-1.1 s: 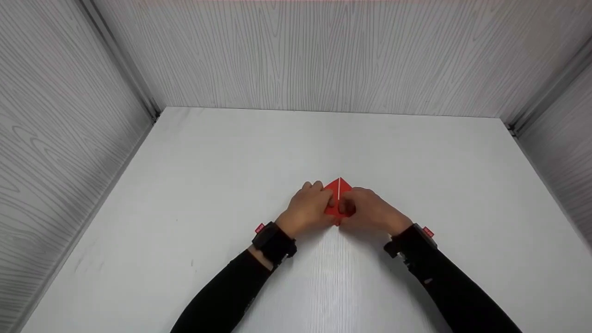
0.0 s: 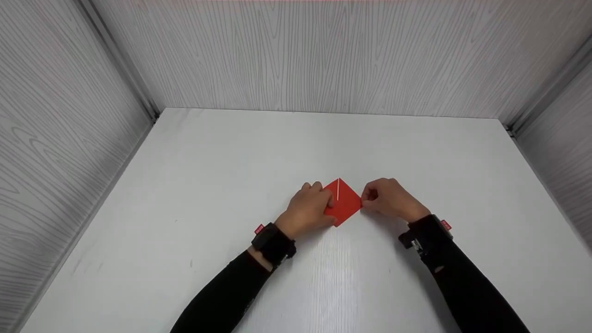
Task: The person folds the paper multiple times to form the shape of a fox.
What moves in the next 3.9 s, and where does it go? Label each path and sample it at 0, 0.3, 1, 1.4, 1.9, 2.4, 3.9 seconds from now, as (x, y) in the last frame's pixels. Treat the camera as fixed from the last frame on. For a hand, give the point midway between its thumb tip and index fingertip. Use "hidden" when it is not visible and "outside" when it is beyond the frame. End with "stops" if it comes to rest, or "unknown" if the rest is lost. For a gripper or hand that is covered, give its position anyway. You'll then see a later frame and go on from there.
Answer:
left hand: (326, 209) (327, 210) (325, 209) (327, 210) (328, 209) (327, 210) (306, 198)
right hand: (362, 199) (365, 197) (356, 190) (343, 205) stops

